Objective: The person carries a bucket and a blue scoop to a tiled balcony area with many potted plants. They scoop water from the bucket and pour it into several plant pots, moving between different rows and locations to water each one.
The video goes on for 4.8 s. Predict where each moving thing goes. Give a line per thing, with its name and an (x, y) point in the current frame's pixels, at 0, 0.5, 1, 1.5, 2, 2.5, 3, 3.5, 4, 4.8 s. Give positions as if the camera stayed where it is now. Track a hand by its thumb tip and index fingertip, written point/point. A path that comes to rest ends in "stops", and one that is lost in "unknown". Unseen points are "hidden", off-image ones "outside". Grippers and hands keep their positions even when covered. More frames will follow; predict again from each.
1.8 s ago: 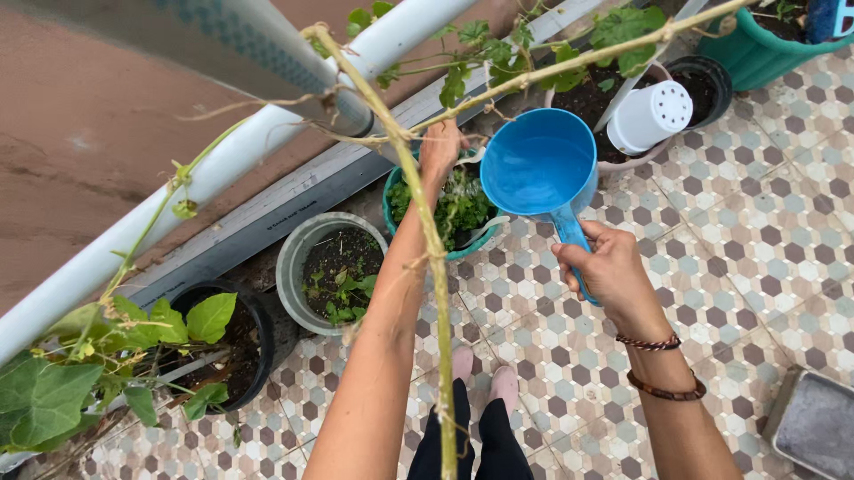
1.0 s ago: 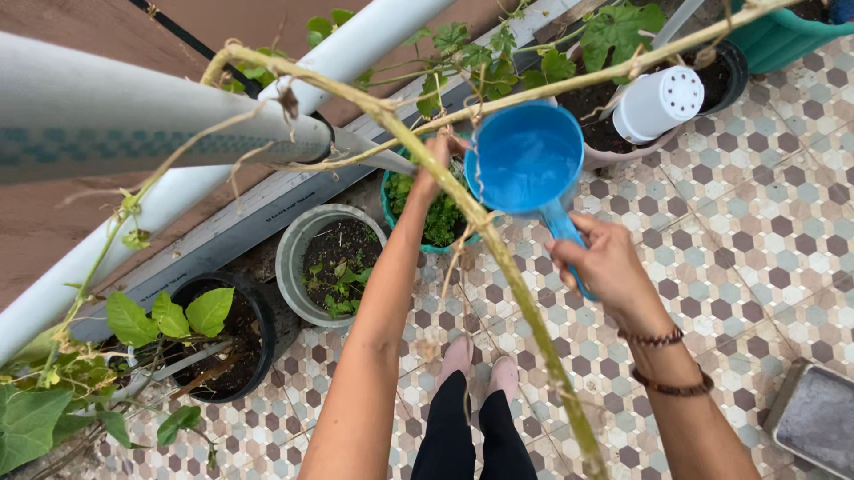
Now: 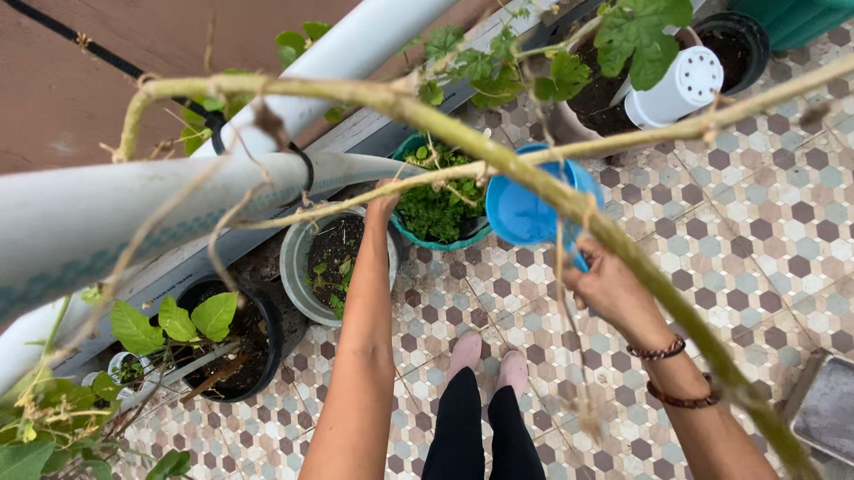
blue plastic water scoop: (539, 200) (492, 74) (559, 168) (540, 190) (620, 343) (705, 396) (691, 274) (631, 168) (670, 69) (595, 34)
left hand: (395, 164)/(403, 174) (415, 100)/(423, 112) (410, 162)/(426, 177) (466, 166)/(470, 172) (473, 174)/(474, 173) (571, 254)/(552, 229) (646, 296)/(627, 257) (630, 183)/(564, 156) (685, 67)/(595, 62) (604, 29)/(552, 63)
right hand: (562, 273)/(568, 277) (515, 169)/(511, 157) (564, 245)/(567, 239) (553, 276)/(549, 261) (594, 434)/(595, 429) outside/(672, 460) (703, 385)/(687, 368) (726, 161)/(699, 172) (646, 52)/(627, 67) (661, 4)/(660, 17)

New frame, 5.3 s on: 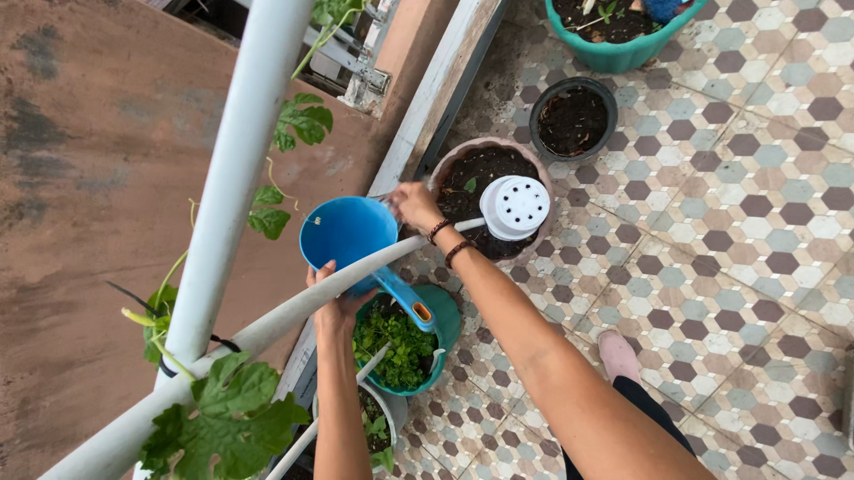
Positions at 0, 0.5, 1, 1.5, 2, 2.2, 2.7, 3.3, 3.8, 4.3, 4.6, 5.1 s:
blue plastic water scoop: (351, 243) (350, 255) (418, 320) (492, 299) (551, 192) (544, 138) (508, 83) (505, 78) (501, 79) (516, 106) (565, 39) outside
left hand: (330, 264)/(321, 256) (332, 290)/(349, 265) (398, 350)/(410, 329) (473, 334)/(465, 308) (533, 218)/(482, 197) (528, 157)/(470, 144) (495, 87)/(450, 97) (493, 84)/(439, 96) (489, 100)/(476, 102) (500, 118)/(466, 126) (559, 32)/(487, 52) outside
right hand: (396, 197)/(390, 202) (433, 197)/(413, 178) (771, 401)/(772, 399) outside (642, 149)/(629, 167) (573, 61)/(548, 90) (517, 31)/(516, 74) (527, 42)/(519, 59) (528, 62)/(515, 45) (552, 55)/(554, 79) (577, 1)/(556, 38) outside

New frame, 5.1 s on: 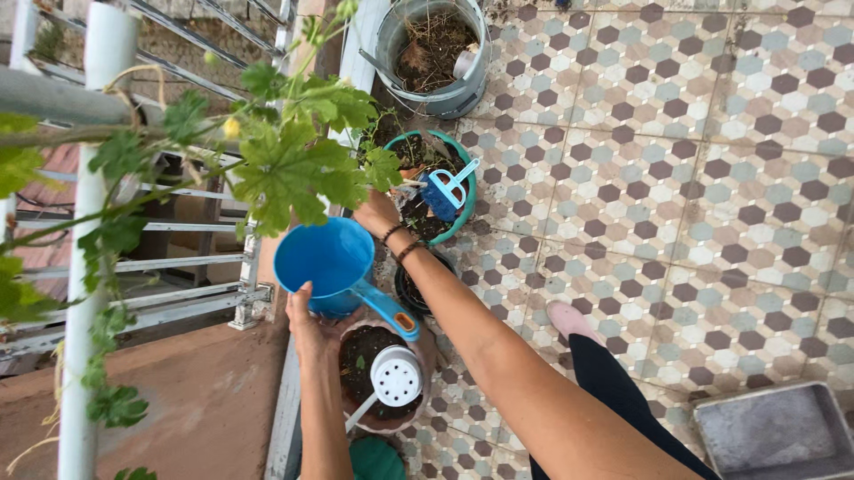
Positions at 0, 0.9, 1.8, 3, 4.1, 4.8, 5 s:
blue plastic water scoop: (327, 264) (379, 333) (424, 359) (425, 359) (483, 301) (513, 290) (530, 297)
small blue scrub brush: (447, 191) (447, 191) (446, 196) (557, 204) (533, 73) (448, 59) (448, 59)
left hand: (307, 288)/(298, 284) (370, 359)/(372, 344) (417, 384)/(422, 372) (417, 387)/(423, 373) (493, 327)/(478, 334) (527, 306)/(514, 319) (540, 312)/(528, 324)
right hand: (350, 203)/(357, 202) (477, 209)/(480, 207) (485, 190)/(483, 183) (576, 209)/(575, 214) (525, 89)/(524, 100) (517, 177)/(510, 171) (504, 174)/(493, 164)

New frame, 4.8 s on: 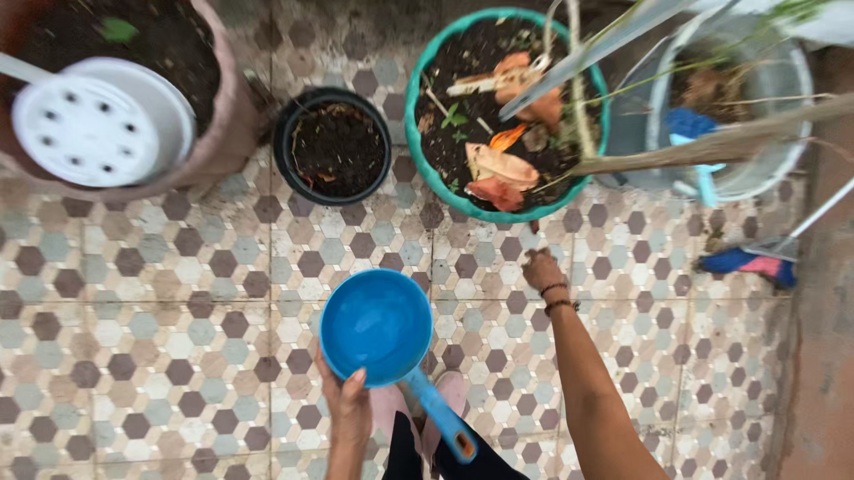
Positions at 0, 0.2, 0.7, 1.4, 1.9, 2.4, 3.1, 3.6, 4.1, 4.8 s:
blue plastic water scoop: (378, 329) (364, 338) (363, 348) (470, 272) (469, 174) (326, 335) outside outside hidden hidden
small brown dried leaf: (534, 227) (527, 235) (534, 253) hidden hidden hidden hidden hidden hidden hidden
left hand: (362, 372)/(326, 335) (348, 370)/(319, 339) (356, 384)/(311, 362) (538, 324)/(361, 244) (437, 259)/(301, 177) (262, 454)/(173, 347) outside/(639, 352) (728, 102)/(740, 136) outside/(650, 28) outside
right hand: (519, 263)/(523, 250) (511, 236)/(521, 219) (528, 291)/(536, 261) (501, 169)/(488, 163) (543, 101)/(533, 101) (564, 194)/(554, 188) outside outside outside unknown

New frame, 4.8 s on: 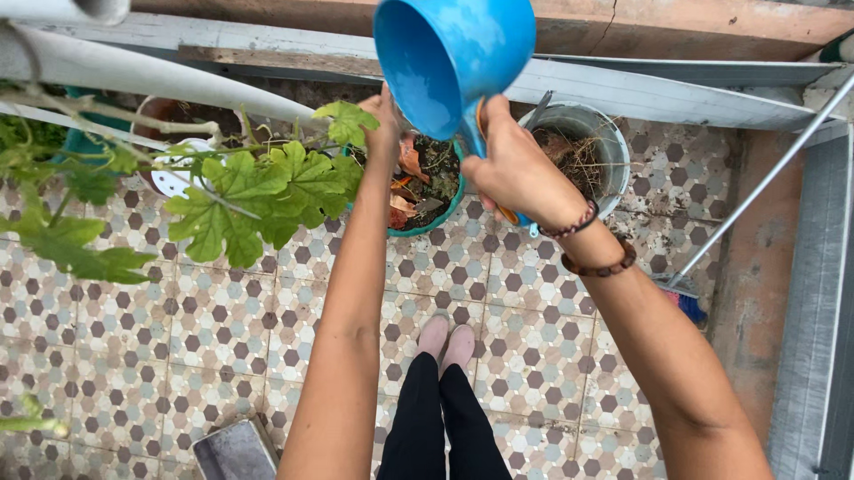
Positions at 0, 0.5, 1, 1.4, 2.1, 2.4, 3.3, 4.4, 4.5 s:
blue plastic water scoop: (450, 56) (420, 26) (453, 46) (443, 100) (585, 215) (650, 347) (645, 363) (397, 466) outside
left hand: (395, 83)/(402, 104) (362, 59)/(380, 69) (403, 61)/(415, 60) (401, 107)/(419, 122) (395, 151)/(395, 150) (383, 159)/(388, 144) (387, 193)/(391, 174) outside/(392, 452) outside
right hand: (470, 163)/(477, 127) (447, 112)/(457, 87) (476, 128)/(488, 92) (465, 188)/(479, 158) (586, 296)/(579, 284) (631, 414)/(627, 402) (615, 439)/(612, 421) outside outside

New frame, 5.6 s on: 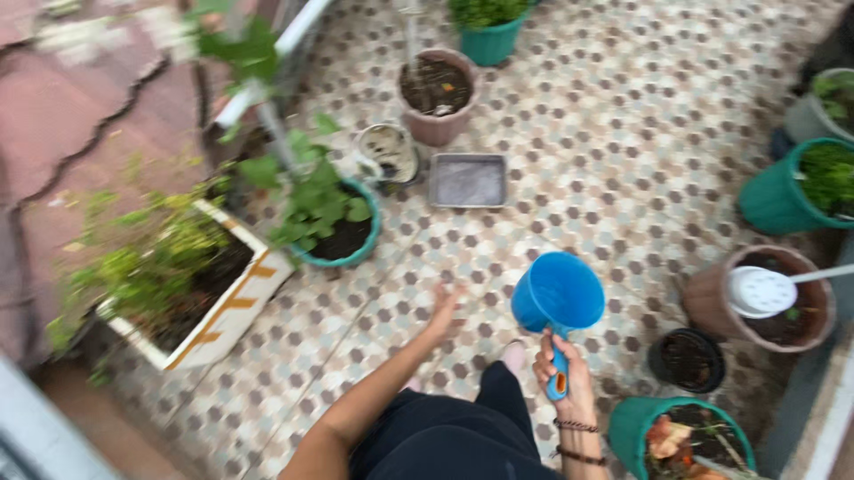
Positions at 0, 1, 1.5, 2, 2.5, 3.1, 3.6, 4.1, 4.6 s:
blue plastic water scoop: (559, 295) (725, 111) (776, 41) outside outside outside outside outside outside
left hand: (464, 289)/(445, 279) (488, 172)/(469, 173) (582, 60)/(571, 56) (591, 39)/(572, 46) outside outside outside outside outside
right hand: (559, 337)/(546, 333) (729, 133)/(716, 134) (772, 55)/(763, 60) outside outside outside outside outside outside

